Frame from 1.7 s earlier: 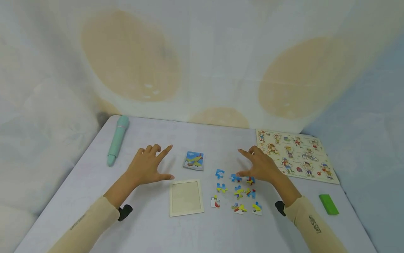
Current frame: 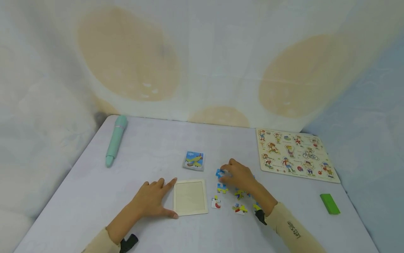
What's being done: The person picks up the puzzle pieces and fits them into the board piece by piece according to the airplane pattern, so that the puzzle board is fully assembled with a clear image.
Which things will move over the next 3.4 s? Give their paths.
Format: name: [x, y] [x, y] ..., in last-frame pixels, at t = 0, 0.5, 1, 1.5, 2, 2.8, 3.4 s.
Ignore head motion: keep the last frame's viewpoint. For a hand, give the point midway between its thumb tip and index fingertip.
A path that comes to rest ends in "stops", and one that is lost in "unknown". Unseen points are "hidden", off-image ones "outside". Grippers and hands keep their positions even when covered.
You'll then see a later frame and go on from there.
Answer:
blue corner puzzle piece with cloud: [220, 173] [220, 173] [220, 173] [211, 179] [189, 188] [182, 188] [181, 187]
right hand: [221, 175] [220, 174] [220, 175] [211, 181] [190, 190] [181, 189] [183, 201]

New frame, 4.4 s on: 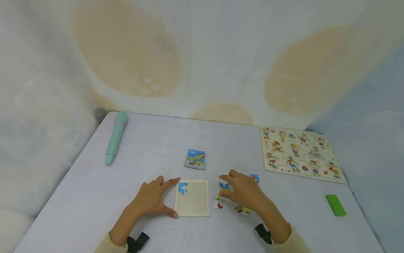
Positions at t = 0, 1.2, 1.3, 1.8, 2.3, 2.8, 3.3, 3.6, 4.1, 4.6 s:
blue sky edge puzzle piece: hidden [239, 178] [239, 178] [239, 178] [239, 178] [239, 179] [233, 179] [215, 186] [200, 190] [193, 187]
right hand: [221, 187] [243, 180] [243, 181] [241, 181] [242, 181] [242, 181] [235, 182] [217, 188] [204, 192] [198, 189]

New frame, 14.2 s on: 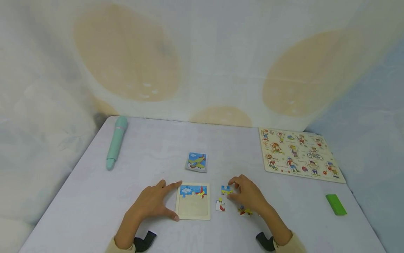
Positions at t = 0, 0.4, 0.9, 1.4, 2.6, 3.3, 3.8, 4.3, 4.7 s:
blue and yellow edge puzzle piece: [226, 190] [226, 191] [226, 192] [227, 191] [207, 199] [190, 198] [185, 199] stops
right hand: [228, 192] [228, 194] [229, 194] [229, 194] [209, 200] [194, 200] [188, 199] [186, 198] [189, 210]

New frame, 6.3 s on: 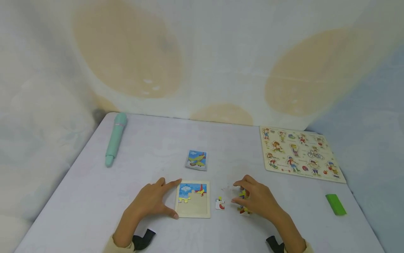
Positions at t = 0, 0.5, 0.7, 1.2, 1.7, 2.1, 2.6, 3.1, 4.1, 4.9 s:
puzzle piece with yellow airplane fuselage: [244, 193] [245, 191] [245, 191] [245, 192] [244, 192] [243, 192] [239, 192] [225, 196] [196, 197] [191, 198]
right hand: [234, 194] [243, 194] [244, 194] [244, 194] [243, 194] [242, 194] [239, 194] [227, 197] [196, 198] [192, 198]

